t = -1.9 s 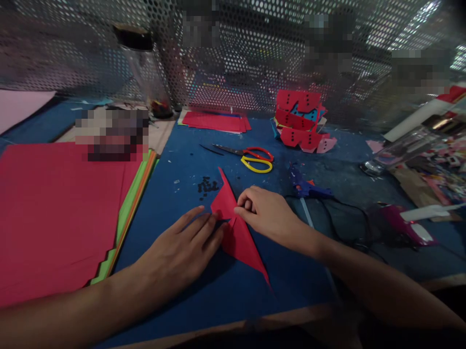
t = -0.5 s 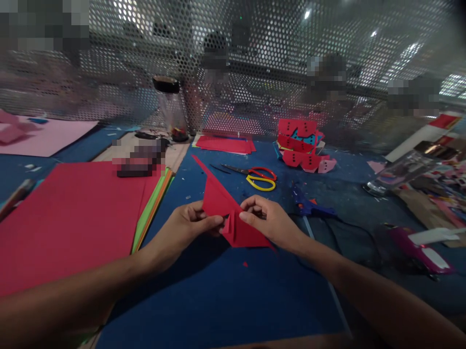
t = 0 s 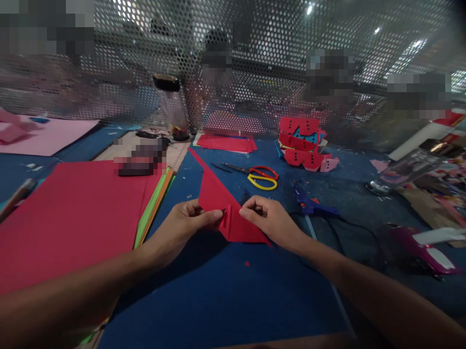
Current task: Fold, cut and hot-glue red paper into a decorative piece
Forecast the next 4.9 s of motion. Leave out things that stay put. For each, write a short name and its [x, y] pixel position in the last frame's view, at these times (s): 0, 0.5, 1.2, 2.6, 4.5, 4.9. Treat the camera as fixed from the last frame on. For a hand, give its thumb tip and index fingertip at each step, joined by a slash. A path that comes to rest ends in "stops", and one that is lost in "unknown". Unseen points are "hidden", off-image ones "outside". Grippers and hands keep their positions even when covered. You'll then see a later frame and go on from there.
folded red paper piece: [227, 209] [219, 205] [211, 199] [221, 178] [229, 184] [229, 182]
left hand: [225, 212]/[223, 215] [226, 212]/[225, 217] [222, 208]/[216, 217] [238, 201]/[233, 206] unknown

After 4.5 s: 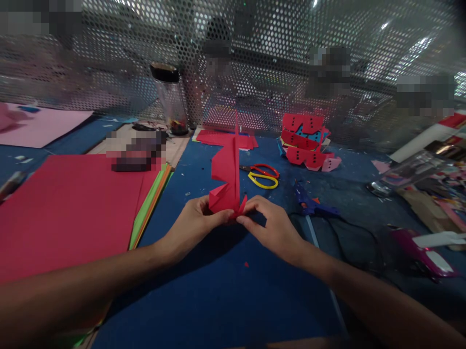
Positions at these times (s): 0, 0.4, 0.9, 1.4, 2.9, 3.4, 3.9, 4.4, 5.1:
folded red paper piece: [229, 182] [229, 181] [227, 182] [227, 182] [231, 181] [231, 181] [234, 188] [234, 191] [231, 193]
right hand: [240, 217]/[241, 218] [242, 217]/[242, 216] [239, 217]/[241, 215] [238, 217]/[241, 217] [239, 215]/[241, 220] [240, 214]/[244, 219] [242, 210]/[246, 217] [242, 207]/[245, 213] [239, 212]/[242, 218]

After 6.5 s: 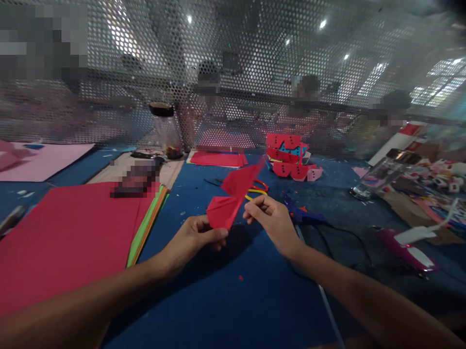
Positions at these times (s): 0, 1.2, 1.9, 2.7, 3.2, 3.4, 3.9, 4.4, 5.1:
folded red paper piece: [234, 198] [240, 202] [241, 201] [240, 203] [236, 207] [234, 211] [230, 216] [229, 217] [236, 235]
left hand: [231, 231]/[226, 234] [231, 227]/[228, 240] [228, 220]/[221, 227] [225, 218]/[220, 218] [230, 224]/[232, 223] [228, 219]/[227, 221] [222, 216]/[217, 221] [220, 213]/[217, 216] [231, 227]/[230, 223]
right hand: [246, 204]/[249, 211] [244, 207]/[249, 214] [243, 208]/[246, 214] [241, 211]/[244, 218] [236, 215]/[239, 221] [233, 223]/[233, 221] [246, 206]/[246, 219] [246, 205]/[245, 218] [242, 208]/[244, 214]

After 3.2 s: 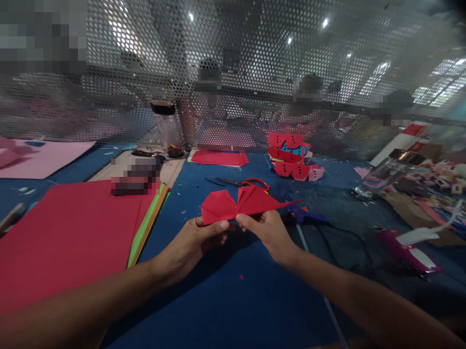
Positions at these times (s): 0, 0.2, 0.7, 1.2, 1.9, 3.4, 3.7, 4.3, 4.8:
folded red paper piece: [237, 207] [235, 210] [231, 215] [230, 216] [237, 235] [228, 207] stops
left hand: [232, 223]/[233, 223] [229, 218]/[228, 220] [223, 215]/[218, 220] [222, 212]/[218, 215] [233, 226]/[231, 222] [227, 222]/[221, 200] [227, 225]/[222, 200] [228, 227]/[223, 202] [230, 231]/[225, 205]
right hand: [237, 215]/[240, 220] [235, 222]/[234, 220] [247, 205]/[247, 219] [248, 205]/[246, 217] [243, 208]/[245, 213] [238, 236]/[228, 233] [236, 238]/[229, 234] [235, 234]/[230, 232] [232, 238]/[231, 234]

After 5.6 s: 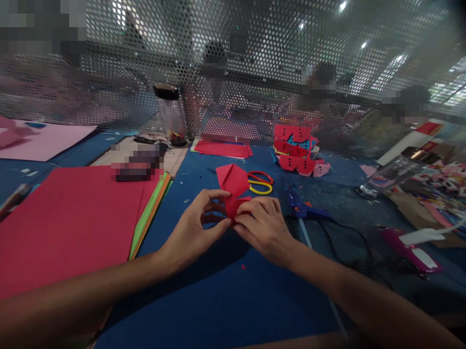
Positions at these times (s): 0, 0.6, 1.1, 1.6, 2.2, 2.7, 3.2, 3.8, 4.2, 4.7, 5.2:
left hand: [231, 218]/[230, 197] [228, 207]/[222, 189] [229, 207]/[221, 189] [224, 202]/[220, 192] [226, 198]/[215, 194] [225, 199]/[215, 198] stops
right hand: [235, 224]/[236, 221] [237, 223]/[241, 213] [229, 224]/[230, 218] [230, 221]/[228, 219] [231, 221]/[229, 221] [232, 220]/[230, 219] [232, 219]/[231, 222] [232, 218]/[234, 224] [237, 210]/[235, 230] [231, 219]/[231, 222] [233, 216]/[236, 222]

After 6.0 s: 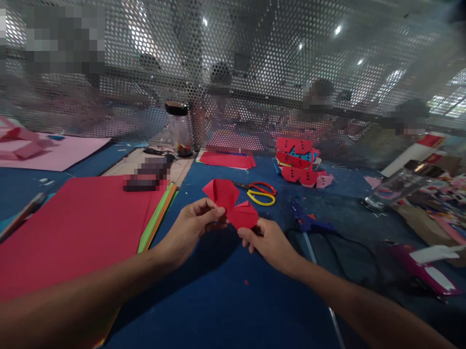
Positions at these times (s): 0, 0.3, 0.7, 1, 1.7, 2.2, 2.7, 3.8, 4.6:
folded red paper piece: [231, 206] [230, 207] [232, 206] [232, 207] [232, 211] [230, 213] [232, 201] [236, 220] [234, 226]
left hand: [227, 209]/[219, 215] [228, 210]/[218, 214] [227, 210]/[221, 214] [222, 200]/[217, 203] [216, 191]/[214, 197] [213, 189]/[212, 196] [208, 182]/[219, 189] [228, 212]/[224, 201] [229, 213]/[225, 204]
right hand: [238, 229]/[242, 237] [237, 228]/[242, 239] [237, 231]/[240, 239] [238, 232]/[239, 239] [237, 237]/[239, 243] [235, 237]/[239, 245] [247, 220]/[249, 229] [260, 207]/[253, 194] [259, 208]/[259, 212]

